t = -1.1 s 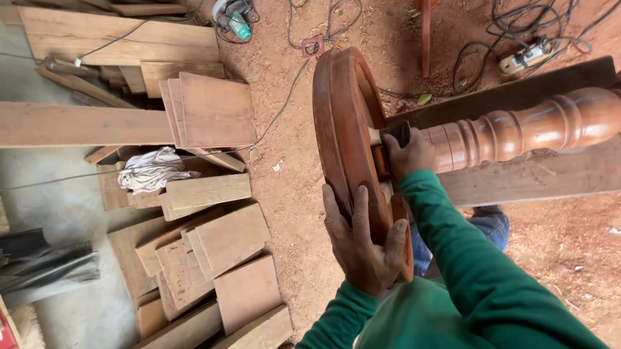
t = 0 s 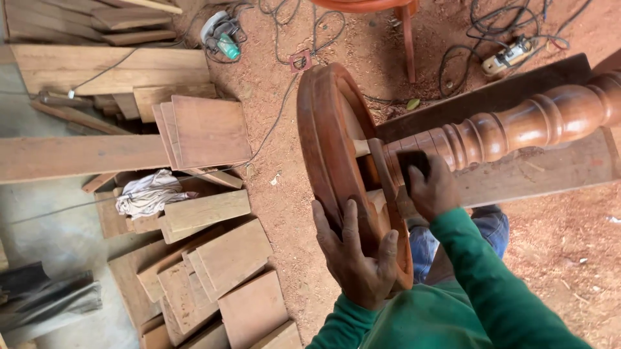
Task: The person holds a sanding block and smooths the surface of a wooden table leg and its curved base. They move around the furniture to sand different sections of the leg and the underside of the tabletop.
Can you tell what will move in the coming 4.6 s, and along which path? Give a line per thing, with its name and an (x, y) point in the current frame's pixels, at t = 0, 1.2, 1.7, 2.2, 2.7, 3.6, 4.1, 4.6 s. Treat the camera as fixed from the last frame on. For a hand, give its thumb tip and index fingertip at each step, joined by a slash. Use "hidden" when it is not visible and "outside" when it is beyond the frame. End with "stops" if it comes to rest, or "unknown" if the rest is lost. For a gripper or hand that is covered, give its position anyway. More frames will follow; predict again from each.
small black sanding block: (413, 165) (381, 153) (423, 202) (401, 192) stops
left hand: (395, 230)/(352, 201) (401, 231)/(358, 202) (403, 222)/(358, 193) (407, 216)/(360, 185) (405, 218)/(364, 188) (408, 216)/(363, 188) (402, 217)/(362, 189) (401, 217)/(363, 190)
right hand: (412, 170)/(423, 162) (395, 163)/(382, 139) (425, 217)/(421, 201) (401, 190)/(401, 188) (405, 194)/(402, 192) (404, 195)/(401, 187) (407, 196)/(396, 181) (402, 198)/(399, 190)

